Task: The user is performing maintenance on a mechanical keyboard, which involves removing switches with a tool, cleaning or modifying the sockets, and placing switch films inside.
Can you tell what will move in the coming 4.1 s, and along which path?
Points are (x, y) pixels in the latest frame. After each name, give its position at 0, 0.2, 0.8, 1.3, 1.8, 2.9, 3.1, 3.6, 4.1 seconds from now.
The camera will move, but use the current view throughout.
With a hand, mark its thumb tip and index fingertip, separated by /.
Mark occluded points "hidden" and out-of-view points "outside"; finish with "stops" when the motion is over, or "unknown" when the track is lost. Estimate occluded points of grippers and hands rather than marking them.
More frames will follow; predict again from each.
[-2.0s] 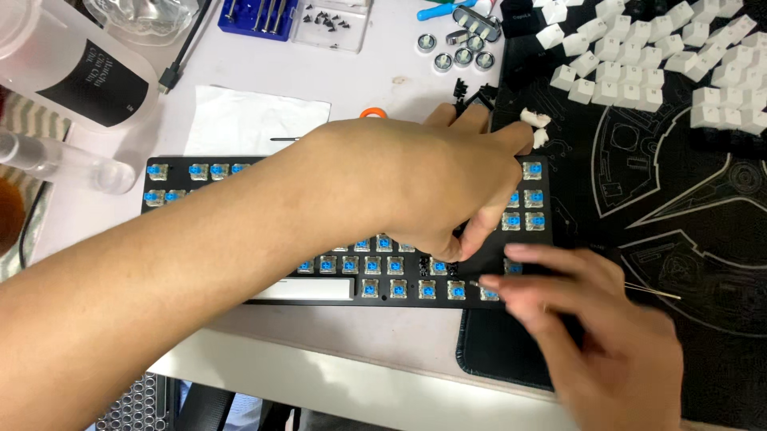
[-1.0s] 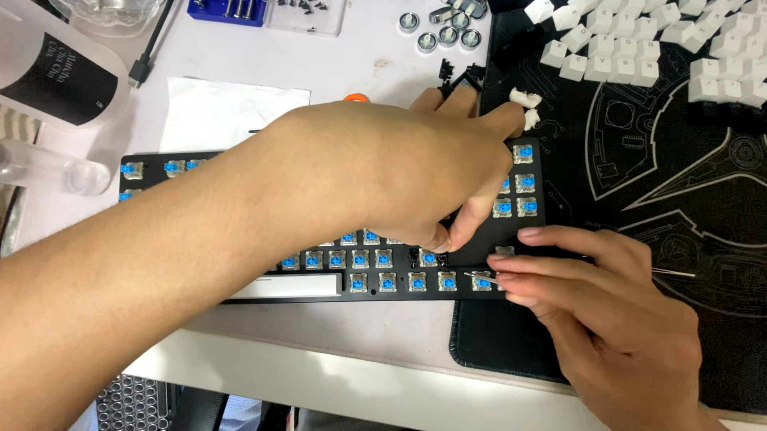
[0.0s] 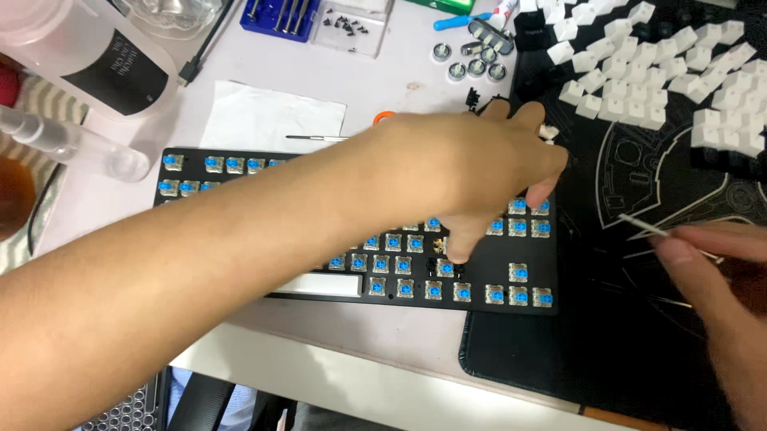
gold metal tweezers: (665, 235) (660, 229) (619, 289) (508, 267) (504, 268) (641, 190) (648, 196) stops
long black keycap: hidden hidden hidden hidden hidden hidden hidden (479, 276) (432, 271)
left hand: (447, 264)/(523, 201) (471, 231)/(519, 181) (435, 312)/(422, 257) (426, 313)/(393, 258) (428, 312)/(391, 264) (427, 311)/(393, 267) (428, 312)/(395, 266) (427, 316)/(393, 268) (418, 321)/(382, 268)
right hand: (669, 244)/(678, 231) (663, 235)/(671, 234) (610, 288)/(608, 276) (502, 273)/(496, 259) (487, 272)/(485, 264) (631, 188)/(624, 174) (635, 196)/(624, 175) (491, 289)/(496, 282) (451, 283)/(440, 279)

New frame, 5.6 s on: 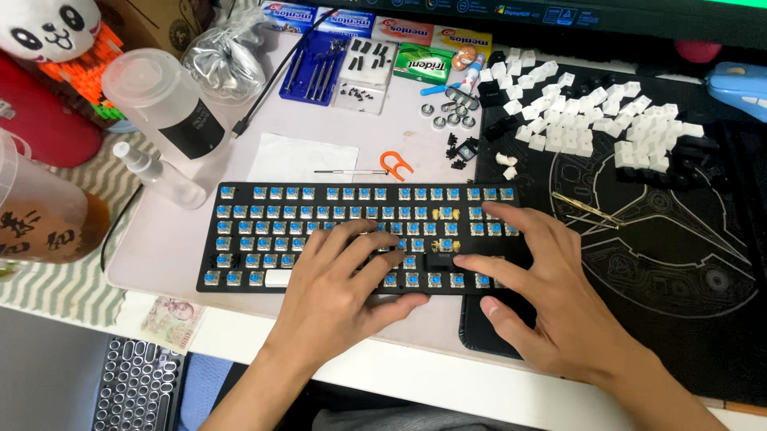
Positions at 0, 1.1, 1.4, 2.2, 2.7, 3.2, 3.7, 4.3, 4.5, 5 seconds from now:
long black keycap: (441, 261) (443, 262) (444, 262) (447, 262) (447, 262) (447, 262) (440, 262) (440, 257) (439, 257) (436, 154)
left hand: (427, 298)/(400, 259) (427, 300)/(425, 254) (427, 300)/(431, 259) (428, 300)/(438, 247) (428, 299)/(437, 260) (429, 300)/(431, 236) (427, 302)/(425, 234) (422, 307)/(414, 230) (420, 309)/(408, 246) (419, 302)/(423, 267)
right hand: (489, 300)/(458, 263) (493, 303)/(455, 267) (488, 301)/(456, 263) (469, 299)/(470, 250) (469, 300)/(477, 228) (466, 299)/(461, 253) (450, 273)/(435, 245) (461, 273)/(447, 243) (451, 280)/(456, 261) (434, 175)/(430, 148)

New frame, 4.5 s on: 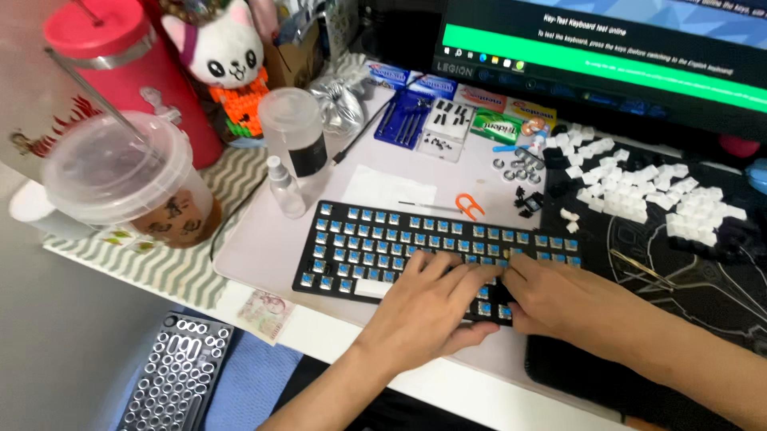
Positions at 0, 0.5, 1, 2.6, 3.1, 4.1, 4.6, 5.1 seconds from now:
long black keycap: (501, 291) (519, 198) (388, 184) stops
small square black keycap: (532, 204) (532, 204) (532, 204) (546, 203) (535, 185) (489, 186) stops
left hand: (497, 329)/(494, 271) (494, 324)/(504, 292) (500, 323)/(507, 290) unknown
right hand: (511, 314)/(516, 296) (516, 215)/(511, 192) (394, 182)/(386, 161) (562, 209)/(545, 192) (536, 196)/(523, 184) (534, 223)/(532, 226) (564, 210)/(559, 208) (597, 210)/(586, 203)

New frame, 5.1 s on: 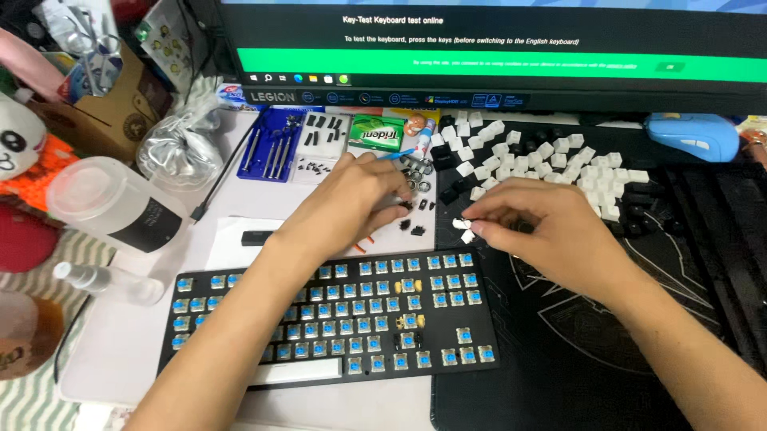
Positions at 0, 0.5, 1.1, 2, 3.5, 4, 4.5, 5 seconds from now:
black stabilizer housing: (407, 206) (411, 300) (442, 321) (438, 324) (437, 319) (441, 325) stops
small black stabilizer stem: (466, 220) (444, 302) (454, 320) (450, 324) (446, 319) (448, 324) stops
left hand: (408, 216)/(406, 207) (419, 310)/(415, 298) (443, 333)/(438, 316) (441, 330)/(439, 314) (441, 332)/(439, 313) (444, 340)/(454, 317) (440, 337)/(455, 315) (440, 345)/(443, 321)
right hand: (473, 231)/(463, 223) (455, 312)/(446, 298) (463, 333)/(454, 318) (459, 335)/(453, 322) (453, 327)/(458, 318) (455, 331)/(457, 325) (456, 336)/(458, 325) (462, 329)/(454, 328)

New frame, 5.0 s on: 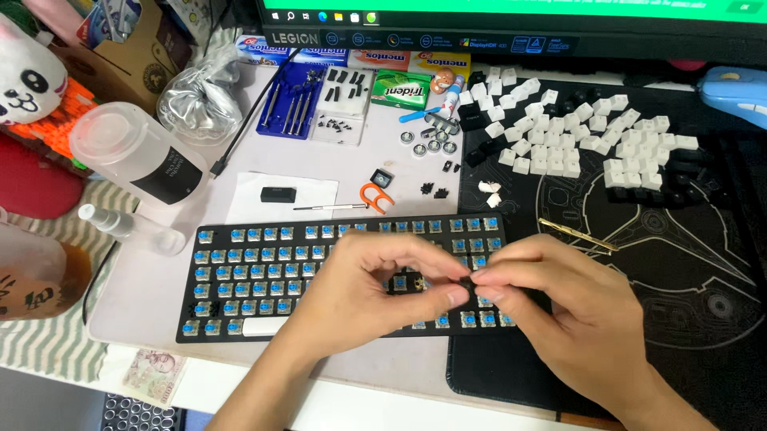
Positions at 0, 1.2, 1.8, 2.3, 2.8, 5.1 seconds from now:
gold metal tweezers: (578, 233) (578, 233) (578, 233) (579, 232) (579, 232) (588, 260)
black stabilizer housing: (466, 283) (482, 268) (469, 260) (418, 268) (386, 261) hidden
small black stabilizer stem: (470, 283) (486, 268) (476, 261) (419, 270) hidden hidden
left hand: (462, 297)/(467, 273) (459, 281)/(467, 261) (462, 277)/(464, 282) (404, 277)/(393, 286) (368, 265)/(355, 277) outside
right hand: (487, 284)/(478, 282) (505, 271)/(499, 265) (496, 270)/(495, 267) (482, 262)/(478, 246) (592, 243)/(582, 224) (433, 291)/(423, 285)

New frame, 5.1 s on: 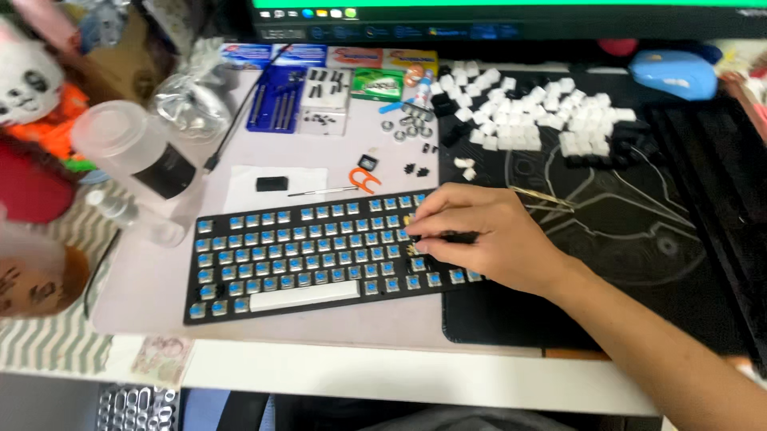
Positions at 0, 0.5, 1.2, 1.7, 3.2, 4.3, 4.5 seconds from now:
gold metal tweezers: (542, 198) hidden hidden hidden (435, 224) (433, 229) (438, 230)
black stabilizer housing: hidden (390, 237) (394, 226) (382, 221) (360, 245) (360, 251) (371, 256)
left hand: outside (380, 253)/(386, 230) (388, 234)/(398, 235) (373, 226)/(371, 219) (351, 244)/(343, 240) (352, 251)/(342, 245) (366, 260)/(354, 254)
right hand: (418, 244)/(409, 238) (412, 242)/(396, 225) (401, 236)/(390, 223) (472, 174)/(464, 164) (429, 239)/(423, 242) (430, 239)/(423, 245) (443, 231)/(432, 252)

